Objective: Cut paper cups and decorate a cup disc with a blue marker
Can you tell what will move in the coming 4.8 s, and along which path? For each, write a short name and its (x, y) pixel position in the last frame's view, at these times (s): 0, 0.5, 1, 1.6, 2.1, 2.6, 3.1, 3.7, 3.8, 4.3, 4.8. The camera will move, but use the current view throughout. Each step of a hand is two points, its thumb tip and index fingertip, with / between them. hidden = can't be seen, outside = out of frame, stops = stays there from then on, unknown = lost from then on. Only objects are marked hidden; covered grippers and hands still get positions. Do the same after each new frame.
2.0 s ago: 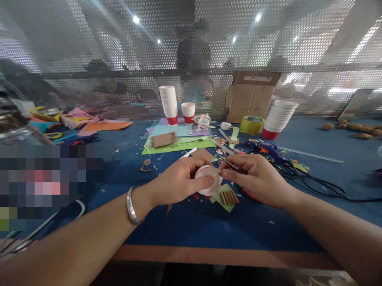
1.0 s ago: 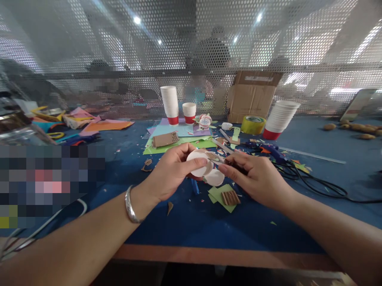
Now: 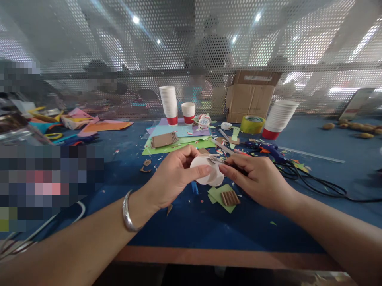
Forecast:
white paper cup base with red stripe: (203, 169) (203, 170) (202, 172) (201, 170) (208, 178) (207, 179) (208, 179) (206, 175) (206, 172) (206, 170) (209, 177)
red-handled scissors: (233, 169) (234, 169) (234, 170) (235, 169) (240, 175) (241, 175) (243, 174) (246, 169) (246, 169) (244, 170) (242, 175)
left hand: (216, 167)/(201, 164) (218, 168)/(205, 163) (215, 170)/(204, 165) (213, 170)/(211, 163) (218, 181)/(214, 172) (217, 175)/(214, 177) (221, 174)/(217, 178) (217, 173)/(217, 175) (215, 174)/(216, 170) (211, 174)/(214, 174) (214, 182)/(219, 180)
right hand: (219, 167)/(227, 176) (221, 166)/(226, 177) (221, 168)/(229, 178) (222, 169)/(231, 179) (218, 171)/(225, 175) (219, 172)/(222, 182) (221, 176)/(227, 182) (231, 159)/(238, 169) (230, 160)/(238, 168) (222, 162)/(226, 169) (218, 171)/(220, 177)

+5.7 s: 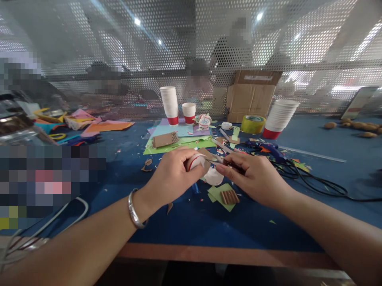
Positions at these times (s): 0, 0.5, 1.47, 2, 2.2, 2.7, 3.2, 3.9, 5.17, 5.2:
white paper cup base with red stripe: (198, 165) (196, 166) (196, 162) (201, 168) (203, 169) (203, 172) (204, 173) (205, 176) stops
left hand: (202, 165)/(193, 174) (199, 164)/(189, 174) (205, 161)/(201, 166) (213, 162)/(211, 168) (214, 163)/(214, 167) (215, 167)/(214, 169) (215, 169)/(214, 174) (216, 170)/(214, 177) (215, 175)/(216, 179) (215, 175)/(216, 179)
right hand: (217, 167)/(225, 174) (217, 170)/(227, 180) (218, 167)/(231, 179) (220, 167)/(230, 178) (220, 168)/(230, 177) (222, 169)/(236, 178) stops

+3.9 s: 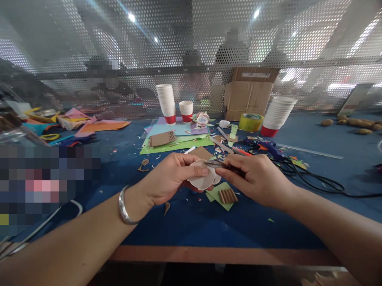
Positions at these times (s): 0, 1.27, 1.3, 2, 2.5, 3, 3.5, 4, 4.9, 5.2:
white paper cup base with red stripe: (202, 176) (201, 177) (201, 177) (201, 174) (202, 172) (201, 156) stops
left hand: (213, 170)/(211, 176) (213, 174)/(213, 178) (213, 174)/(213, 178) (212, 171)/(209, 168) (202, 152)/(216, 160) (208, 172)/(207, 148) (211, 169)/(208, 147) (210, 167)/(209, 145) (208, 172)/(208, 146) (208, 174)/(208, 147)

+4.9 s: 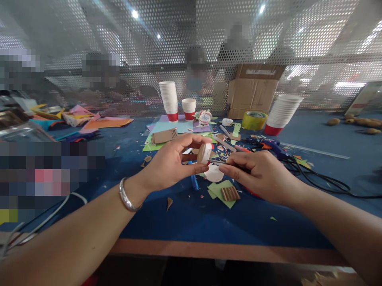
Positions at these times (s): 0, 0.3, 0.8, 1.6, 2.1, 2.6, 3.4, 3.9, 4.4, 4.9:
white paper cup base with red stripe: (205, 154) (204, 155) (205, 155) (205, 161) (207, 165) (203, 163) (205, 170) (205, 171) (204, 174) (200, 167)
left hand: (211, 169)/(211, 143) (211, 170)/(211, 144) (211, 170)/(212, 147) (204, 153)/(217, 149) (206, 152)/(221, 155) (201, 148)/(214, 159) (206, 153)/(219, 163) (204, 154)/(218, 168) (207, 156)/(219, 175) (203, 152)/(214, 165)
right hand: (220, 168)/(230, 178) (221, 168)/(229, 179) (220, 170)/(234, 181) (224, 162)/(240, 167) (224, 162)/(236, 169) (222, 163)/(229, 169) (223, 166)/(228, 173) (222, 167)/(230, 174) (222, 170)/(230, 177) (221, 161)/(231, 171)

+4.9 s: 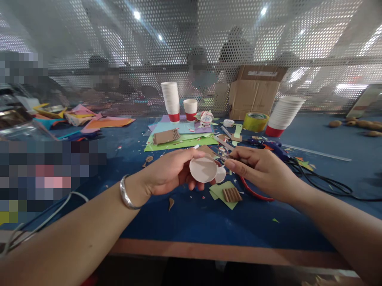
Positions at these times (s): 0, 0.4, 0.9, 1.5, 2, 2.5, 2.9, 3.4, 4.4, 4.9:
white paper cup base with red stripe: (203, 168) (212, 181) (216, 189) (215, 179) (209, 166) (211, 165) (213, 167) (216, 173) (214, 176) (209, 168)
left hand: (206, 153)/(217, 166) (218, 164)/(219, 185) (223, 183)/(217, 191) (219, 174)/(213, 182) (217, 158)/(217, 165) (217, 162)/(218, 164) (216, 167)/(222, 166) (221, 170)/(221, 174) (222, 168)/(218, 175) (217, 160)/(215, 158)
right hand: (224, 162)/(233, 172) (217, 171)/(221, 175) (219, 176)/(223, 182) (221, 171)/(225, 172) (227, 159)/(231, 169) (225, 164)/(227, 173) (224, 167)/(225, 172) (224, 170)/(233, 178) (224, 165)/(242, 182) (227, 152)/(234, 167)

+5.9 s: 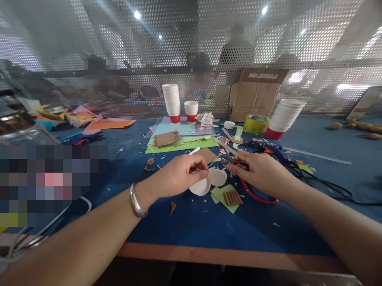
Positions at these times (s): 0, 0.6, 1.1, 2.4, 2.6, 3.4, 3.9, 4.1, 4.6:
white paper cup base with red stripe: (200, 183) (193, 181) (189, 167) (194, 176) (205, 174) (208, 175) (211, 184) (211, 185) (208, 192)
red-handled scissors: (247, 175) (246, 174) (242, 166) (242, 166) (242, 166) (242, 166) hidden hidden hidden
small corrugated cardboard square: (233, 198) (233, 198) (233, 198) (234, 196) (230, 194) (228, 172) (222, 173) (219, 180) (209, 192)
left hand: (210, 173)/(208, 176) (201, 174)/(199, 176) (191, 158)/(188, 163) (199, 168)/(194, 167) (204, 166)/(203, 163) (207, 172)/(209, 175) (209, 181)/(222, 180) (208, 177)/(224, 174) (211, 179)/(226, 184)
right hand: (229, 164)/(235, 167) (236, 159)/(236, 161) (230, 180)/(229, 181) (238, 202)/(237, 200) (233, 195)/(238, 196) (227, 166)/(233, 169) (234, 179)/(229, 178) (236, 191)/(223, 188) (233, 197)/(216, 195)

